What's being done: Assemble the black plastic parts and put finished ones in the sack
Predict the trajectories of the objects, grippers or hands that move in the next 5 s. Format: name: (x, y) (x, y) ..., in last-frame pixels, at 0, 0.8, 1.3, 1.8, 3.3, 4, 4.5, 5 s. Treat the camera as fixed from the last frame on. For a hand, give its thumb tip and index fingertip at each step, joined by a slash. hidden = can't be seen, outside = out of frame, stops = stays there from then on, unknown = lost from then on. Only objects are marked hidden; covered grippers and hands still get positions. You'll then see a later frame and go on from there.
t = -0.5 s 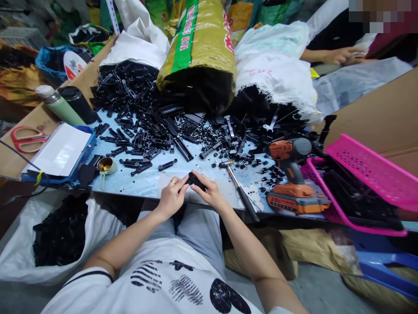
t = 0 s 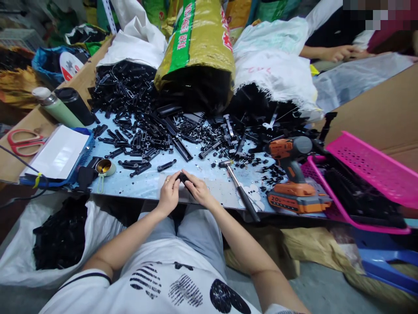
black plastic housing piece: (183, 178) (166, 181) (168, 183) (163, 184) (172, 191) (183, 187) (190, 185) (195, 229)
long black plastic bar: hidden (216, 154) (199, 192) (193, 189) (185, 183) (195, 187) (200, 191) (205, 234)
left hand: (178, 182)/(181, 172) (174, 170)/(177, 165) (193, 191)/(193, 180) (194, 195)/(190, 184) (173, 175)/(170, 177) (195, 194)/(197, 180) (190, 189)/(184, 183) (189, 234)/(200, 212)
right hand: (188, 179)/(186, 167) (213, 156)/(212, 147) (201, 197)/(205, 194) (201, 192)/(204, 189) (200, 180)/(197, 181) (199, 188)/(195, 183) (203, 195)/(214, 192) (201, 198)/(183, 187)

